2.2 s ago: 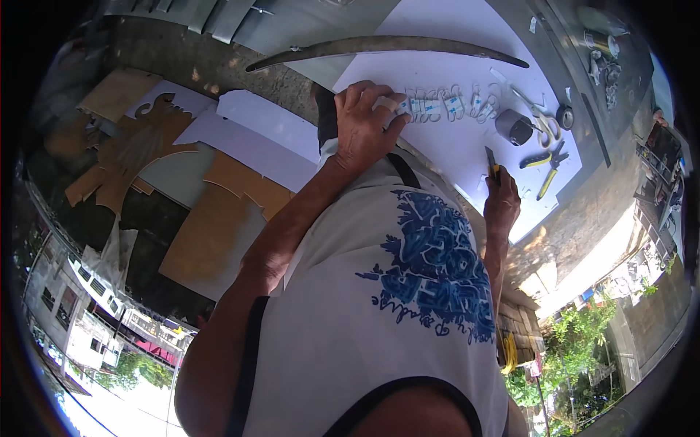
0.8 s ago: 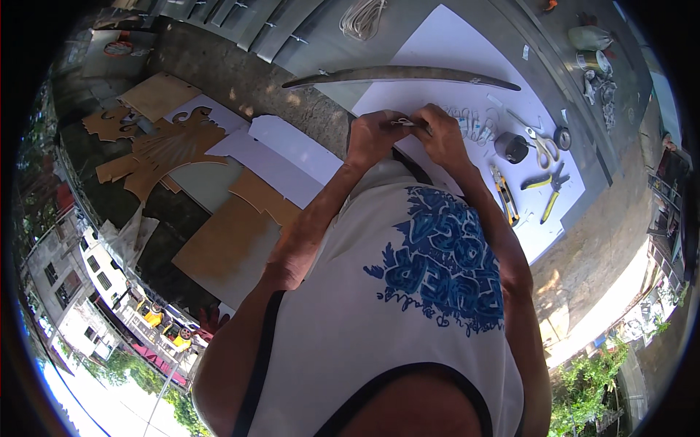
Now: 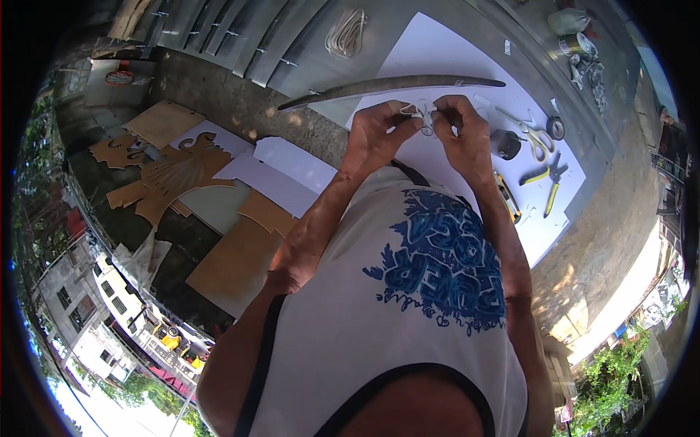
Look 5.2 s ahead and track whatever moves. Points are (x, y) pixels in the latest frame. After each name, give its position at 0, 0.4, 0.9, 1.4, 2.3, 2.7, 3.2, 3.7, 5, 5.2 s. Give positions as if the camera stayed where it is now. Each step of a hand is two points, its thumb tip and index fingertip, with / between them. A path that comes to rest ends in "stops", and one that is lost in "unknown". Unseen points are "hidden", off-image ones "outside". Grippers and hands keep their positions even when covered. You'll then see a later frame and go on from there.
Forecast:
left hand: (418, 124)/(416, 114) (414, 121)/(414, 112) (418, 126)/(412, 116) (416, 121)/(418, 114) (367, 118)/(361, 102) (414, 127)/(414, 112) (427, 130)/(428, 113) (435, 130)/(430, 113) (429, 124)/(431, 118) (430, 122)/(432, 114)
right hand: (437, 119)/(440, 108) (435, 123)/(432, 111) (432, 128)/(432, 118) (434, 118)/(431, 119) (436, 125)/(432, 114) (435, 131)/(437, 114) (435, 135)/(439, 117) (443, 132)/(450, 108) (439, 131)/(439, 125) (444, 130)/(439, 128)

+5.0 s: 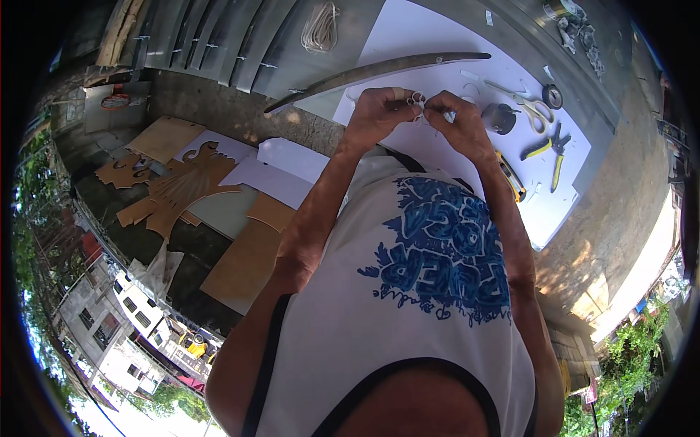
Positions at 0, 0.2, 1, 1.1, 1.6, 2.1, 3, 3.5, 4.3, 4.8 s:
string of white and blue LED modules: (420, 105) (422, 109) (427, 105) (428, 98) (426, 99) (412, 99) (434, 110) (430, 112) (435, 109) (432, 105)
left hand: (416, 108)/(419, 101) (416, 105)/(419, 97) (421, 105)/(425, 92) (421, 102)/(425, 84) (413, 90)/(417, 71) (393, 83)/(401, 72) (427, 117)/(433, 93) (426, 120)/(426, 102) (437, 118)/(438, 105) (430, 116)/(434, 97)
right hand: (429, 113)/(428, 107) (433, 112)/(429, 110) (431, 110)/(432, 110) (432, 105)/(432, 105) (436, 87)/(432, 92) (452, 115)/(438, 95) (457, 135)/(455, 116) (445, 126)/(451, 105) (447, 119)/(456, 96) (455, 117)/(455, 99)

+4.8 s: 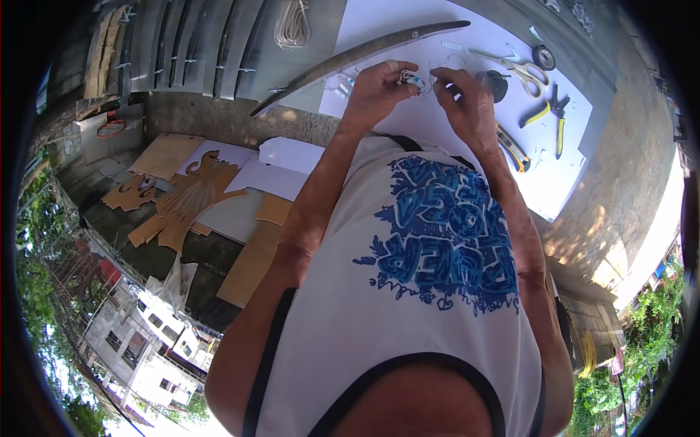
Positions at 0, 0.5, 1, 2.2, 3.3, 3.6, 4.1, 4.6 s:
string of white and blue LED modules: (416, 81) (421, 84) (422, 83) (428, 74) (435, 76) (439, 81) (436, 82) (435, 70)
left hand: (416, 92)/(417, 73) (421, 94)/(420, 69) (421, 95)/(418, 66) (423, 83)/(428, 67) (437, 82)/(433, 76) (435, 80)/(432, 75) (438, 75)/(436, 70) (425, 75)/(423, 70)
right hand: (441, 89)/(439, 71) (438, 90)/(431, 88) (430, 95)/(429, 89) (440, 87)/(448, 83) (444, 84)/(444, 76) (443, 80)/(443, 74) (448, 77)/(445, 69) (451, 94)/(450, 73)

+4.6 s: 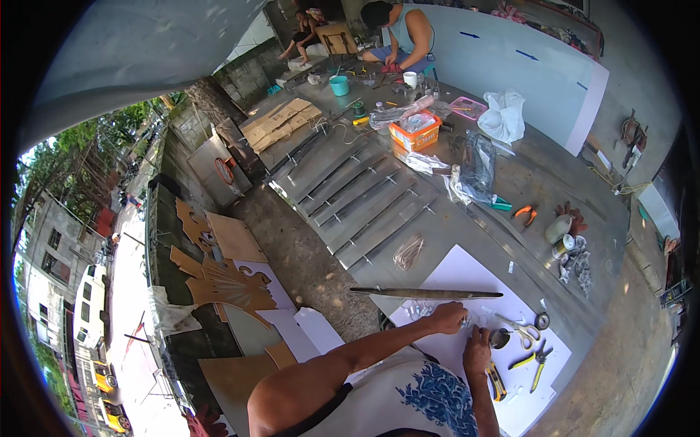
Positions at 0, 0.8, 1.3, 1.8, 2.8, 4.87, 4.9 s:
string of white and blue LED modules: (467, 321) (457, 324) (469, 300) (461, 323) (457, 326) (425, 307) (425, 307)
left hand: (460, 322)/(460, 319) (467, 313)/(462, 318) (466, 290)/(466, 292) (473, 298)/(479, 287) (457, 308)/(457, 307) (462, 335)/(467, 331) (463, 335)/(467, 331)
right hand: (470, 340)/(476, 325) (469, 335)/(479, 320) (501, 310)/(502, 304) (506, 314)/(507, 308) (462, 412)/(441, 399) (479, 331)/(475, 338) (478, 331)/(474, 338)

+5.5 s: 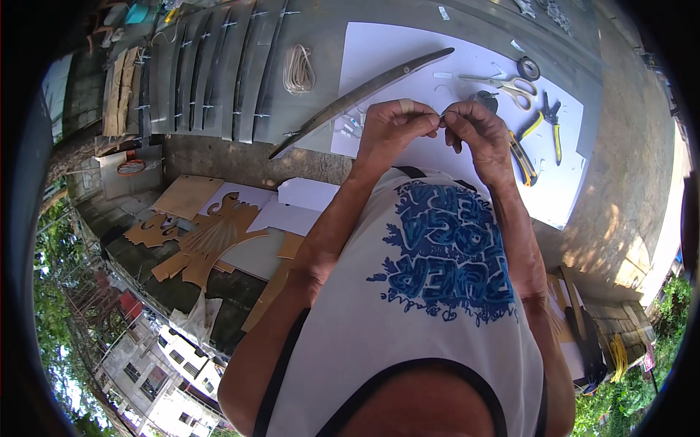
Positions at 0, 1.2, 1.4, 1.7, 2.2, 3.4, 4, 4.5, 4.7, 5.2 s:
string of white and blue LED modules: (353, 123) (355, 123) (356, 123) (357, 122) (360, 122) (375, 118) (351, 124) stops
left hand: (434, 119)/(437, 116) (426, 111)/(429, 114) (435, 121)/(437, 124) (441, 127)/(442, 129) (445, 132)/(445, 130) (432, 138)/(434, 135) (428, 114)/(425, 109) (441, 129)/(437, 103) stops
right hand: (451, 116)/(445, 117) (450, 141)/(445, 134) (457, 123)/(451, 111) (456, 131)/(453, 123) (458, 135)/(458, 125) (557, 97)/(560, 98) (438, 145)/(435, 135) (457, 133)/(455, 124) (458, 134)/(456, 121) (461, 137)/(457, 128)

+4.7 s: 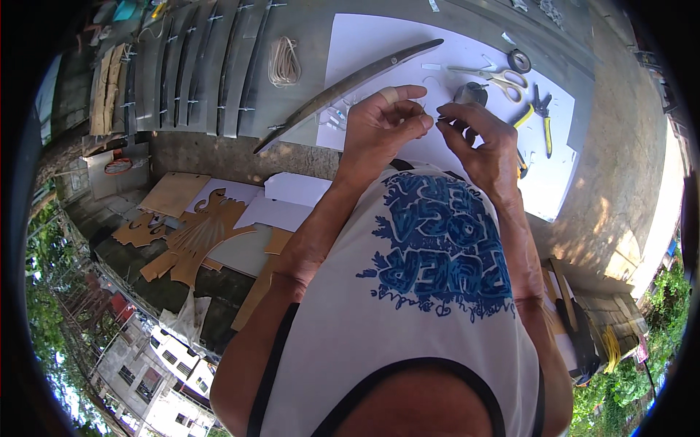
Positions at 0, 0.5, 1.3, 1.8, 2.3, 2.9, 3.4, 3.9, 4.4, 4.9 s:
string of white and blue LED modules: (337, 115) (340, 115) (335, 116) (335, 115) (423, 123) stops
coiled bundle of whitish wire: (284, 61) (284, 61) (284, 61) (284, 61) (284, 61) (284, 61) (359, 33) (366, 36) (314, 33) (296, 34)
left hand: (428, 122)/(425, 94) (431, 124)/(427, 95) (422, 111)/(411, 80) (424, 111)/(414, 84) (389, 80)/(384, 65) (298, 50)/(291, 45) (372, 65)/(383, 59) (379, 50)/(357, 38) (318, 33)/(335, 27) (334, 55)/(334, 40)
right hand: (447, 125)/(445, 112) (451, 128)/(446, 119) (505, 104)/(506, 98) (553, 113)/(552, 98) (487, 161)/(484, 155) (479, 152)/(474, 143) (409, 65)/(405, 52) (384, 72)/(384, 48) (404, 31)/(389, 28) (522, 5)/outside

